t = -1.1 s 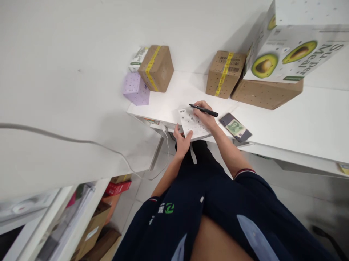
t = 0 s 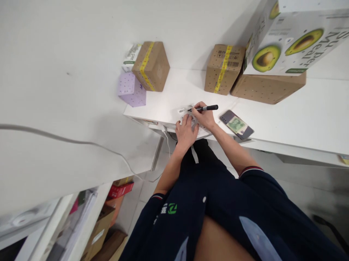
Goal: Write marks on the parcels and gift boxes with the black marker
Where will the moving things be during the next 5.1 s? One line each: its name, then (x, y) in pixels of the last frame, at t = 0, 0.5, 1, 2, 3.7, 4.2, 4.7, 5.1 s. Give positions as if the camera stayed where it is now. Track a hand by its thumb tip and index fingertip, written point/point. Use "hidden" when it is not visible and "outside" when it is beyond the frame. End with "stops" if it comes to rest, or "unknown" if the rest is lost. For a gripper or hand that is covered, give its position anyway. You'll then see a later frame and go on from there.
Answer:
small white patterned gift box: (190, 120) (192, 120) (197, 118) (200, 117) (200, 117) (200, 117) (196, 115) (193, 114)
black marker: (204, 109) (208, 107) (212, 112) (210, 110) stops
smartphone: (237, 125) (237, 125) (237, 125) (232, 129) (188, 125) (189, 125) (203, 121) (235, 115)
left hand: (198, 125)/(194, 115) (202, 128)/(196, 119) (203, 134)/(195, 119) (201, 133)/(193, 118) unknown
right hand: (190, 107)/(195, 110) (194, 104)/(197, 108) (213, 109)/(208, 102) (229, 138)/(233, 126) (192, 118)/(179, 121) (193, 118)/(180, 121) (210, 113)/(195, 116) (231, 119)/(236, 114)

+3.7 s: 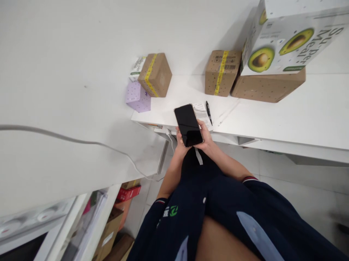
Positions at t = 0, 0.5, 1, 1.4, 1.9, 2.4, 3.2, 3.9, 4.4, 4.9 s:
small white patterned gift box: (200, 114) (200, 114) (195, 114) (192, 114) (186, 98) (193, 79) stops
smartphone: (189, 125) (189, 126) (203, 121) (236, 115) (240, 118) stops
purple dotted gift box: (138, 96) (138, 96) (138, 96) (138, 96) (138, 96) (138, 96) (138, 96) (184, 115) (193, 114) (192, 116)
right hand: (193, 119)/(180, 122) (194, 119)/(181, 122) (210, 114)/(196, 117) (232, 119)/(237, 113) (222, 117)/(223, 113) (203, 124)/(204, 118) (204, 122)/(205, 118) (208, 120)/(208, 115) stops

